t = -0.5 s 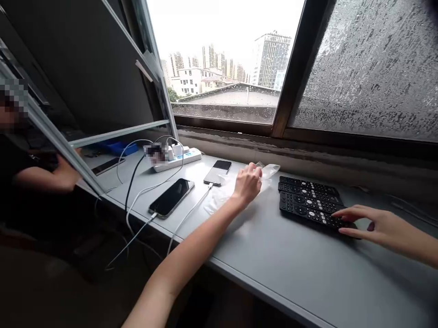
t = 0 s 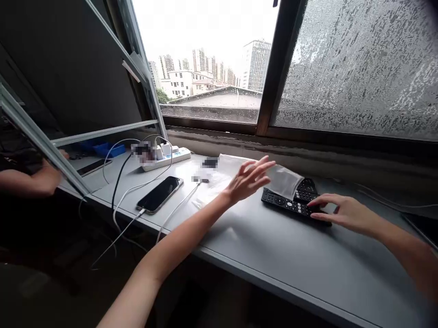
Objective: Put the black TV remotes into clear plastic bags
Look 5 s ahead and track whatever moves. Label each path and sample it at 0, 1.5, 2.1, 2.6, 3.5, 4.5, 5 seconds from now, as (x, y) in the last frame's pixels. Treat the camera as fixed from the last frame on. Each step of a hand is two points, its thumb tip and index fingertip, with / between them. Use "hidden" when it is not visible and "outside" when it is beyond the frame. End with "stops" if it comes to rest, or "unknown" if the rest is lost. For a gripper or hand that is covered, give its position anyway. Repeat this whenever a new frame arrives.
black TV remote: (296, 209) (323, 176) (348, 172) (324, 172) (305, 189) (300, 186) (305, 184)
clear plastic bag: (267, 175) (262, 194) (255, 180) (251, 177) (251, 185) (269, 185) (279, 187)
left hand: (260, 177)/(264, 182) (253, 188)/(272, 189) (256, 179)/(266, 179) (252, 176)/(257, 180) (270, 193)/(265, 186) (272, 195)/(273, 177) (281, 198)/(274, 181)
right hand: (310, 214)/(309, 207) (353, 186)/(326, 181) (360, 184)/(352, 193) (349, 176)/(348, 170) (336, 181)/(313, 180) (323, 184)/(329, 199) (344, 176)/(333, 191)

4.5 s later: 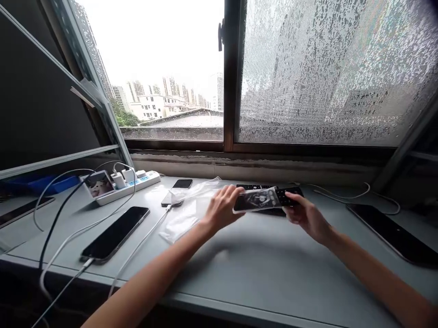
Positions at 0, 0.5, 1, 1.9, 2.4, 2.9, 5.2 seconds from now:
black TV remote: (267, 199) (269, 196) (268, 198) (247, 212) (242, 216) (238, 218) hidden
clear plastic bag: (241, 202) (249, 202) (244, 204) (251, 213) (253, 217) (250, 219) hidden
left hand: (246, 211)/(244, 194) (252, 214)/(244, 197) (248, 215)/(243, 202) (260, 222)/(257, 204) (267, 230)/(264, 209) (268, 234)/(272, 212) (220, 191)/(227, 181)
right hand: (285, 194)/(293, 208) (299, 184)/(294, 199) (294, 190)/(286, 202) (270, 211)/(268, 211) (269, 215)/(280, 220) (294, 203)/(269, 197) unknown

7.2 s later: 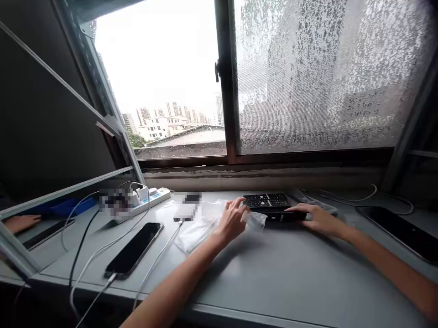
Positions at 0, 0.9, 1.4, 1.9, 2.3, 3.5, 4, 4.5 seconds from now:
black TV remote: (279, 216) (292, 221) (290, 219) (286, 216) (277, 199) hidden (255, 193) hidden
clear plastic bag: (241, 217) (234, 217) (235, 216) (253, 215) (238, 212) (237, 210) (236, 213) (234, 213)
left hand: (239, 217)/(249, 213) (192, 203)/(176, 199) (215, 211)/(208, 196) (247, 217)/(248, 213) (231, 211)/(243, 197) (242, 213)/(242, 210) (235, 212)/(241, 213) (233, 213)/(241, 213)
right hand: (298, 221)/(285, 213) (307, 224)/(296, 215) (306, 224)/(296, 215) (303, 222)/(296, 213) (279, 179)/(279, 185) unknown

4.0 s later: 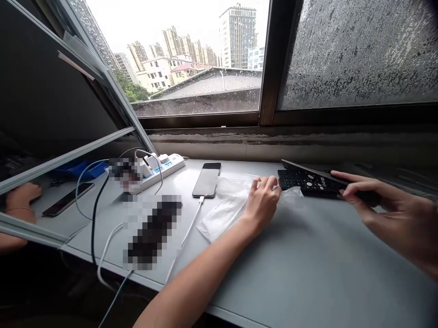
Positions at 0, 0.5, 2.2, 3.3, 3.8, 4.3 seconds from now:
black TV remote: (328, 180) hidden (343, 197) hidden (366, 197) (349, 184)
clear plastic bag: (270, 194) (268, 193) (266, 198) (262, 196) (258, 196) (255, 193)
left hand: (271, 193)/(277, 194) (267, 194)/(277, 194) (296, 211)/(285, 199) (316, 225)/(299, 195) (314, 232)/(298, 199) (286, 199)/(282, 199)

